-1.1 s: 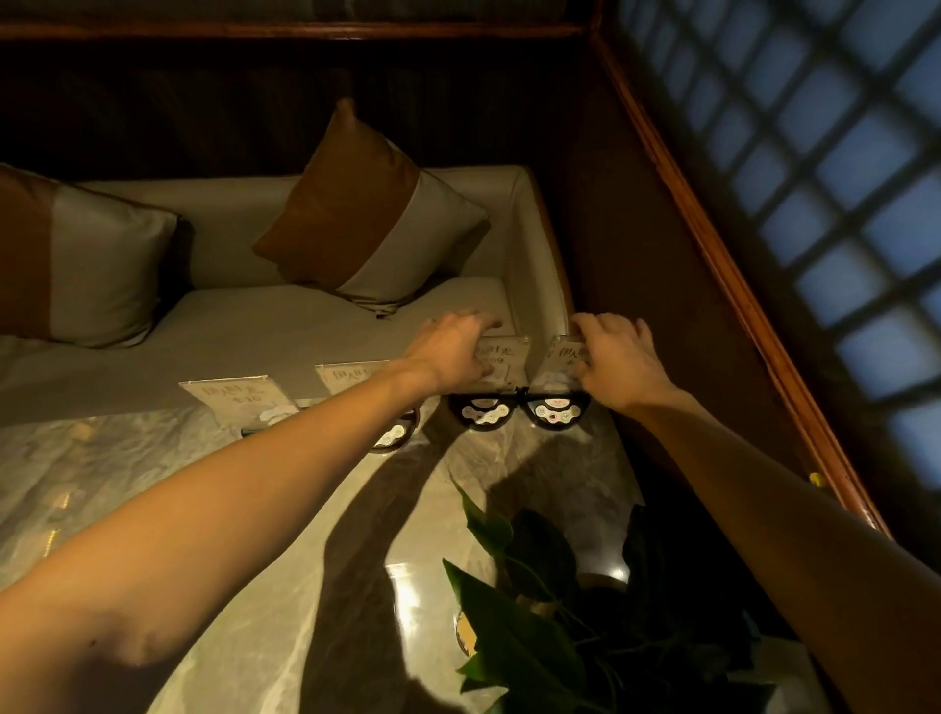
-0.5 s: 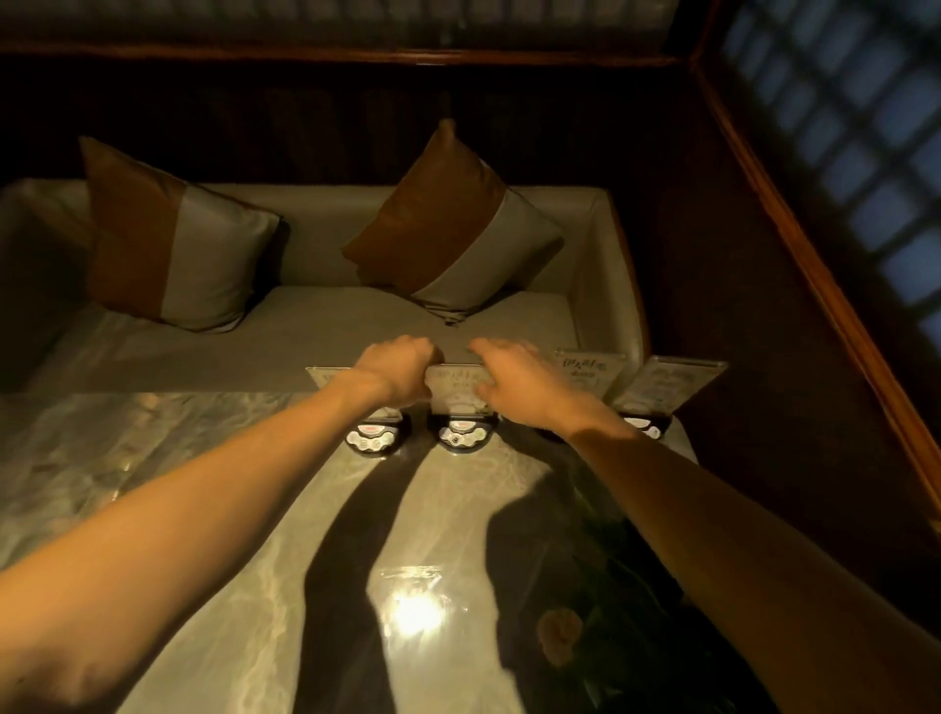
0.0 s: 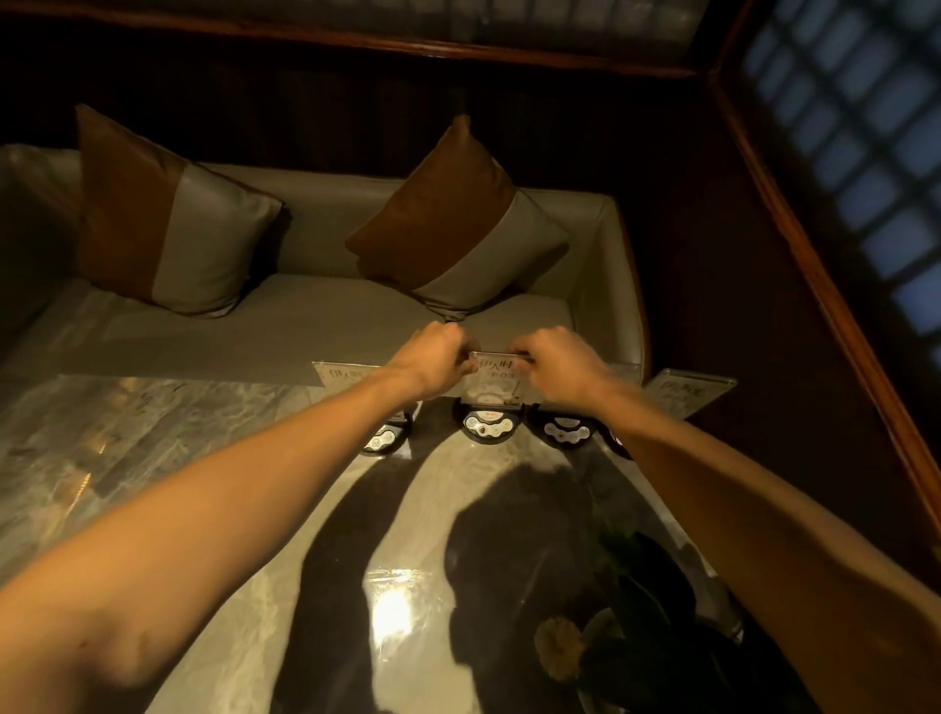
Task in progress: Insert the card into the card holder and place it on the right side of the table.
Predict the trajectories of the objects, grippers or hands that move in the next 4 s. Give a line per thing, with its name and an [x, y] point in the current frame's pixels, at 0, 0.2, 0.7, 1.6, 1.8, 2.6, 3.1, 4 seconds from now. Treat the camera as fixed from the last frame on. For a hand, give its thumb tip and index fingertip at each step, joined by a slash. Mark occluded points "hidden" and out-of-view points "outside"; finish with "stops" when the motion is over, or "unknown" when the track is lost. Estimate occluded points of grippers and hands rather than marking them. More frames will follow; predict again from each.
clear card holder with black round base: [491, 395] [499, 398] [502, 394] [502, 394] [498, 395] [436, 402] stops
clear card holder with black round base: [365, 405] [365, 405] [365, 405] [365, 405] [365, 405] [362, 400] [409, 393] [413, 392]
left hand: [475, 363]/[471, 367] [482, 365]/[477, 368] [484, 363]/[483, 364] [485, 362]/[484, 363] [476, 371]/[476, 357] [340, 370]/[343, 365] [389, 363]/[392, 361] [393, 359]/[395, 357]
right hand: [519, 362]/[507, 363] [524, 370]/[515, 367] [529, 366]/[517, 363] [527, 362]/[518, 364] [524, 365]/[514, 361] [398, 361]/[394, 368] [442, 360]/[442, 368] [446, 354]/[442, 359]

